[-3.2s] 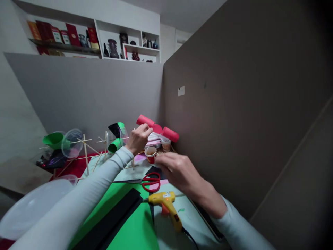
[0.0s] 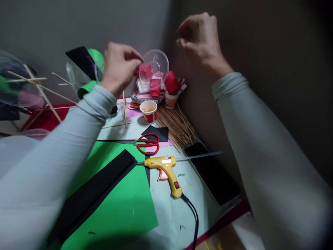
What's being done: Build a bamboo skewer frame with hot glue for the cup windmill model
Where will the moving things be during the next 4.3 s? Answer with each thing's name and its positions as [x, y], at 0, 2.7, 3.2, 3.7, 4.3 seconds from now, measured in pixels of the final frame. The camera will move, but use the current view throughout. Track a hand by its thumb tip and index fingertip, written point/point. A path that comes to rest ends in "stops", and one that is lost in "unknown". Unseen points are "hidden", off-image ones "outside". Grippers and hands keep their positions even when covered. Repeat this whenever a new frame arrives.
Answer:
clear plastic lid wheel with red paper cups: [156, 73] [148, 75] stops

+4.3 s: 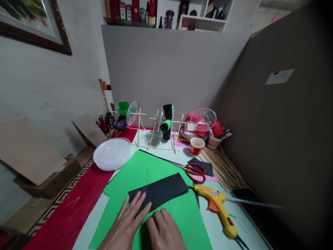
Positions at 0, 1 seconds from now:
right hand: [152, 222]/[147, 227] [153, 248]/[146, 230]

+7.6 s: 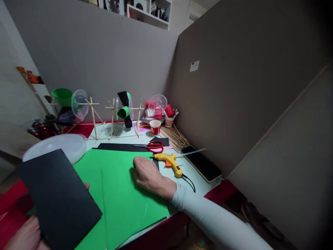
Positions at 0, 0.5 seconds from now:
right hand: [140, 174]/[135, 169] [142, 165]/[140, 163]

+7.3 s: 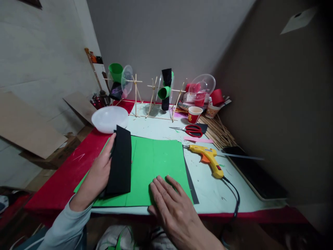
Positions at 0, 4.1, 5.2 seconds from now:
green paper strip: [143, 169] [130, 170] [139, 172]
right hand: [151, 206]/[149, 186] [132, 162]/[125, 159] [137, 150]/[131, 152]

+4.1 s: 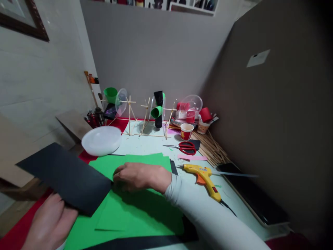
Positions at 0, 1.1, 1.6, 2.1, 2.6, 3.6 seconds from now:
black paper rectangle: hidden hidden [91, 182] [94, 182] [93, 181] [94, 189]
green paper strip: [119, 201] [130, 203] [139, 204] [138, 206] [140, 200] [170, 126]
right hand: [122, 190]/[115, 186] [128, 175]/[122, 177] [139, 172]/[132, 175] [145, 167]/[131, 168] [146, 167]/[132, 167] [193, 143]/[200, 140]

